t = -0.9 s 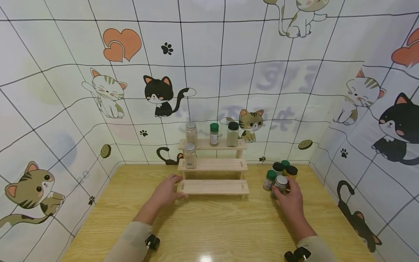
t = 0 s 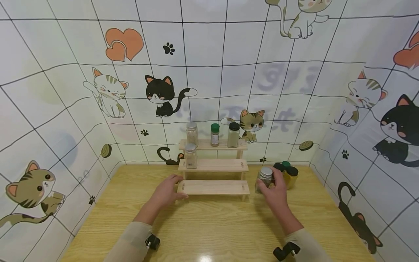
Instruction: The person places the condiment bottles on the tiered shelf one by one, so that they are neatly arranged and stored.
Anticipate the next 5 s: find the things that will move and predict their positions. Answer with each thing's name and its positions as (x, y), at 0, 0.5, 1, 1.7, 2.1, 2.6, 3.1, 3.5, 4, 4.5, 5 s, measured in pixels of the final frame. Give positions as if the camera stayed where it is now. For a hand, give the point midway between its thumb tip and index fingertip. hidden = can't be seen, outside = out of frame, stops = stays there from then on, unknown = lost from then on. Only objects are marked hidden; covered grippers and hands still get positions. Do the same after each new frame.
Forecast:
silver-lidded jar of dark spice: (264, 180) (246, 165) (228, 157) (216, 156) stops
right hand: (264, 174) (247, 160) (228, 150) (215, 150) (214, 150) (216, 152) (237, 160) (266, 168) (273, 174) stops

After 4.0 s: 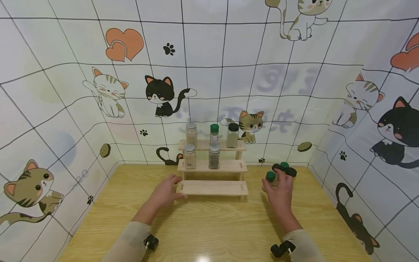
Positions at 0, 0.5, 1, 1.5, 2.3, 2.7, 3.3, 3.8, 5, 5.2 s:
small green-capped spice bottle: (270, 179) (270, 181) (268, 181) (263, 176) (251, 158) (239, 156) (234, 158) stops
right hand: (272, 175) (270, 177) (270, 176) (266, 170) (253, 153) (240, 150) (234, 152) (234, 152) (284, 166) (292, 167)

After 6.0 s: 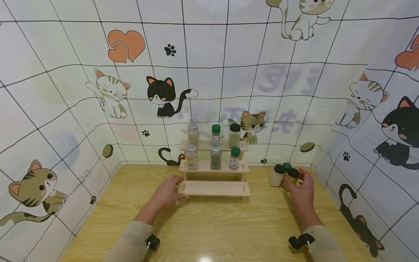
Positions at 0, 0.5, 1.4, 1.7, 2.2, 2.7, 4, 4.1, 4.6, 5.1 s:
black-lidded jar of yellow spice: (291, 179) (291, 180) (277, 177) (260, 177) (232, 180) (208, 180) (191, 180) stops
right hand: (296, 173) (296, 175) (281, 174) (264, 174) (235, 176) (211, 174) (193, 175) (194, 175) (209, 179) (255, 175)

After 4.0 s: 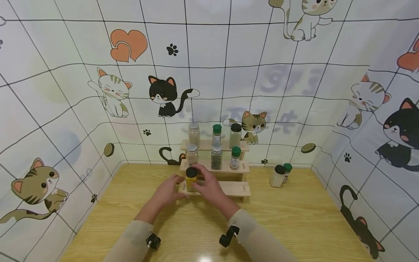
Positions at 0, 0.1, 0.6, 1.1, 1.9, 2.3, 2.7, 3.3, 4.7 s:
green-capped labeled spice bottle: (287, 173) (287, 173) (287, 173) (287, 173) (287, 173) (287, 173) (286, 172) (289, 176) (263, 178)
right hand: (194, 175) (195, 175) (210, 179) (255, 175) (296, 166) (293, 165) (291, 166) (294, 170) (266, 171)

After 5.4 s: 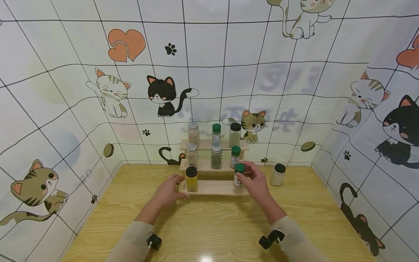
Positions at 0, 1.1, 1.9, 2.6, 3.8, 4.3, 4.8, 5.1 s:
green-capped labeled spice bottle: (239, 175) (216, 181) stops
black-lidded jar of white powder: (278, 175) (278, 175) (278, 175) (278, 175) (278, 175) (275, 178) (268, 176) (257, 177)
right hand: (240, 168) (217, 175) (227, 178) (276, 178) (281, 169) (278, 173) (269, 172) (258, 173)

